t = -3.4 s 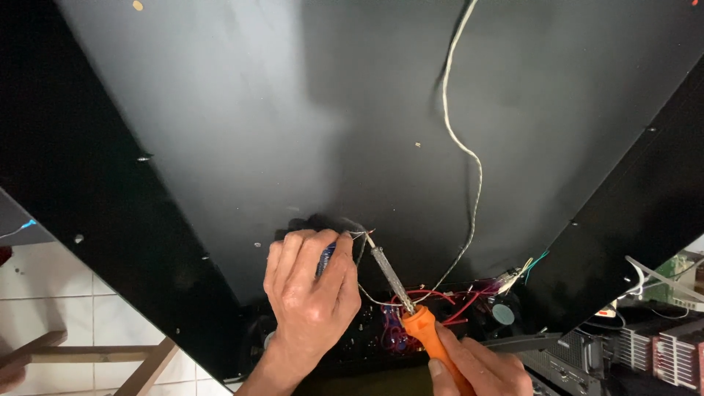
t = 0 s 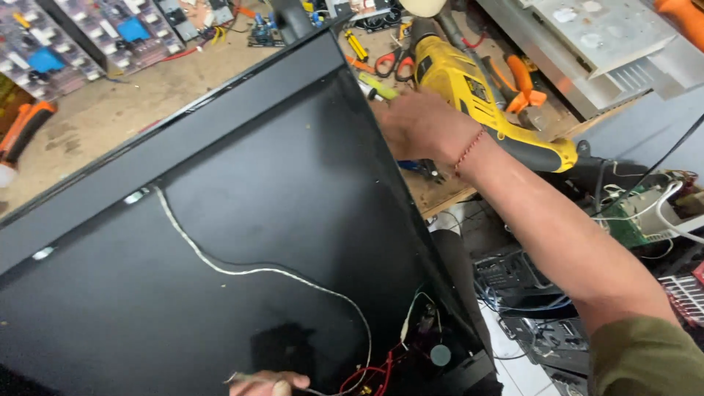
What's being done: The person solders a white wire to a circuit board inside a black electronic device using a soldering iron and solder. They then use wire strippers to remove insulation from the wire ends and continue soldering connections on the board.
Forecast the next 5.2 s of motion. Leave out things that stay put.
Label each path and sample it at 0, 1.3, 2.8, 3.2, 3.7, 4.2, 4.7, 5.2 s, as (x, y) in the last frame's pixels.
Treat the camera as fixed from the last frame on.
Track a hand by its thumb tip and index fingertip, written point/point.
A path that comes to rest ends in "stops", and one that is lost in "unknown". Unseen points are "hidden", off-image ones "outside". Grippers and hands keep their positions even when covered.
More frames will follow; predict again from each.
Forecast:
white wire: (295, 276) (352, 260) (370, 264) (371, 264) (369, 266) (369, 268) stops
green-handled wire cutters: hidden (544, 280) (529, 244) (528, 243) (529, 243) (527, 245) (536, 244) (563, 237)
left hand: (282, 379)/(304, 389) (473, 214)/(476, 214) (469, 221)/(467, 219) (468, 219)/(468, 220) (466, 219)/(467, 221) (465, 219)/(466, 222) (468, 217)/(470, 217) (465, 218)/(467, 216)
right hand: (361, 152)/(369, 114) (561, 289)/(535, 331) (538, 244)/(523, 292) (540, 245)/(521, 292) (541, 248)/(523, 294) (538, 244)/(529, 294) (541, 244)/(536, 285) (567, 241)/(528, 257)

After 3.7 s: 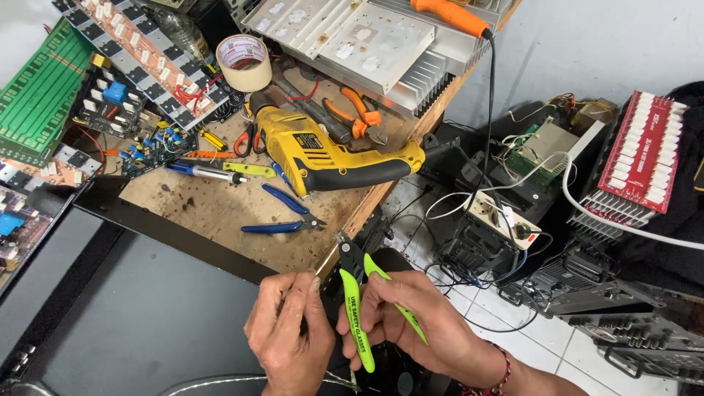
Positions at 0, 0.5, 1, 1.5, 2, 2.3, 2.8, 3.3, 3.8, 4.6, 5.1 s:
white wire: (215, 379) (216, 382) (221, 383) (219, 384) (206, 391) (200, 392) outside outside outside outside outside
green-handled wire cutters: (361, 279) (362, 280) (379, 270) (411, 246) (364, 292) (362, 304) (388, 306) (374, 313) (374, 315) (377, 312) (382, 310)
left hand: (309, 279)/(313, 278) (308, 280)/(313, 280) (309, 277)/(314, 275) (309, 278)/(313, 273) (319, 312)/(316, 279) (332, 307)/(346, 289) (320, 295)/(320, 288) (334, 300)/(337, 281) (335, 305)/(347, 282) (343, 301)/(355, 280) (348, 299)/(356, 276)
right hand: (371, 279)/(373, 329) (370, 275)/(381, 325) (382, 268)/(393, 308) (412, 250)/(392, 277) (372, 299)/(364, 342) (373, 316)/(360, 358) (393, 329)/(376, 356) (388, 332)/(374, 351) (390, 332)/(385, 350) (390, 330)/(392, 349) (394, 327)/(405, 341)

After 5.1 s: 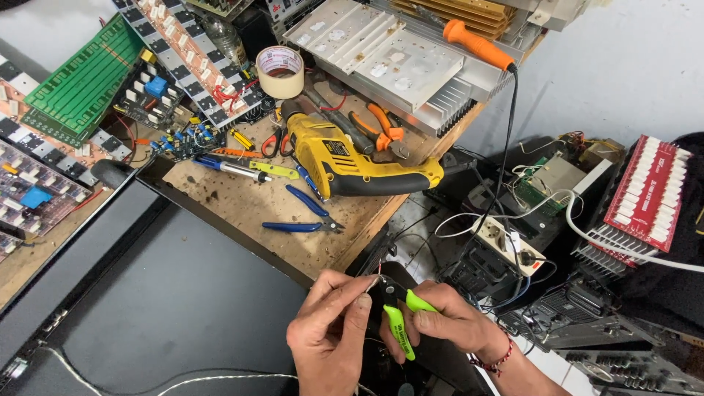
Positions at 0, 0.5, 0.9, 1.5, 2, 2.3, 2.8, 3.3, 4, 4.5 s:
white wire: (215, 376) (228, 377) (248, 377) (243, 379) (220, 381) (213, 378) (217, 378) (215, 379) (199, 380) (204, 377)
green-handled wire cutters: (401, 307) (407, 303) (454, 251) (453, 252) (424, 295) (438, 313) (429, 297) (414, 320) (407, 320) (407, 319)
left hand: (368, 295)/(377, 274) (375, 288)/(385, 274) (385, 280)/(392, 271) (379, 298)/(384, 284) (356, 305)/(361, 289) (345, 302)/(351, 289) (346, 302)/(359, 288) (345, 315)/(364, 304) (346, 318)/(366, 316) (350, 315)/(367, 317)
right hand: (414, 322)/(419, 340) (414, 307)/(423, 337) (462, 252)/(417, 288) (430, 282)/(418, 278) (434, 317)/(431, 313) (429, 312)/(427, 332) (438, 311)/(409, 318) (408, 340)/(403, 342) (403, 342)/(405, 340) (399, 339)/(403, 333)

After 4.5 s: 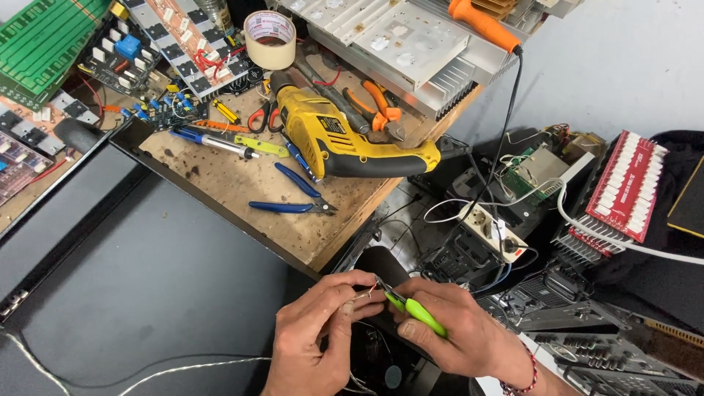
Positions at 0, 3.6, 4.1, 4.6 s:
orange-handled soldering iron: (462, 10) hidden hidden (502, 305)
white wire: (192, 365) outside outside outside
left hand: (351, 300)/(368, 302) outside outside outside

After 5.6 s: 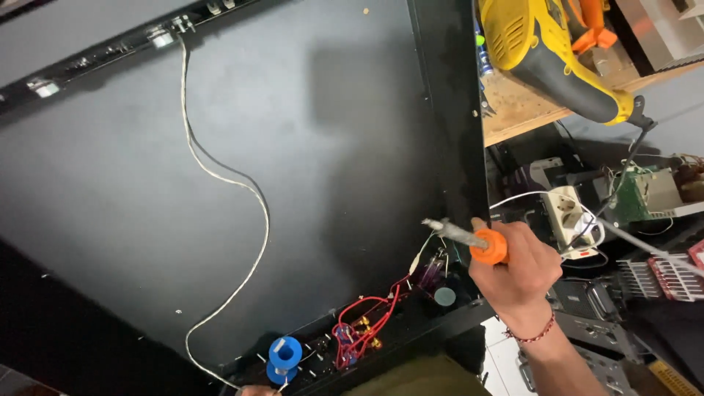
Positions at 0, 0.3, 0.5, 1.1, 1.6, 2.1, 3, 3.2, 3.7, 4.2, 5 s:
orange-handled soldering iron: (487, 246) (492, 190) (472, 130) (462, 52) outside outside (468, 23) (467, 65) (501, 126) (516, 153) (527, 159)
white wire: (254, 224) (254, 213) (240, 208) (206, 232) (195, 190) (170, 178) (210, 206) (216, 222) (229, 230) (209, 240) (214, 262)
black amplifier chassis: (259, 192) (259, 192) (259, 192) (271, 185) (233, 156) (205, 139) (262, 165) (271, 179) (293, 177) (262, 259) (262, 259)
right hand: (483, 222)/(484, 235) (505, 177)/(510, 208) (489, 140)/(512, 168) (467, 86)/(507, 103) (472, 25)/(514, 14) outside (472, 63)/(513, 76) (469, 87)/(499, 107) (494, 132)/(525, 163) (499, 164)/(523, 194) (508, 161)/(521, 174)

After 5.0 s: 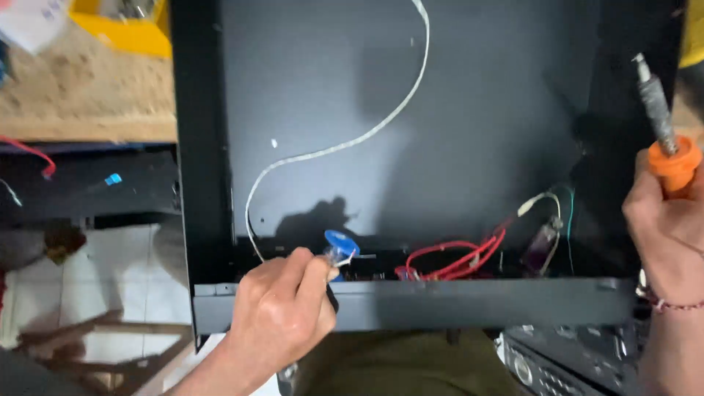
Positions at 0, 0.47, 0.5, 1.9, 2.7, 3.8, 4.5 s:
orange-handled soldering iron: (672, 161) (628, 209) (621, 210) (466, 251) (467, 255) (461, 258) (452, 260)
white wire: (357, 140) (361, 172) (363, 173) (361, 191) (375, 203) (402, 203) (413, 204)
left hand: (312, 260)/(314, 285) (331, 278)/(334, 293) (331, 279)/(334, 292) (342, 269)/(345, 272) (362, 262)/(364, 254) (358, 251)/(369, 258) (368, 253)/(382, 260)
right hand: (648, 159)/(657, 175) (609, 211)/(621, 202) (610, 216)/(621, 208) (472, 260)/(482, 247) (474, 263)/(477, 250) (472, 266)/(472, 244) (462, 266)/(460, 248)

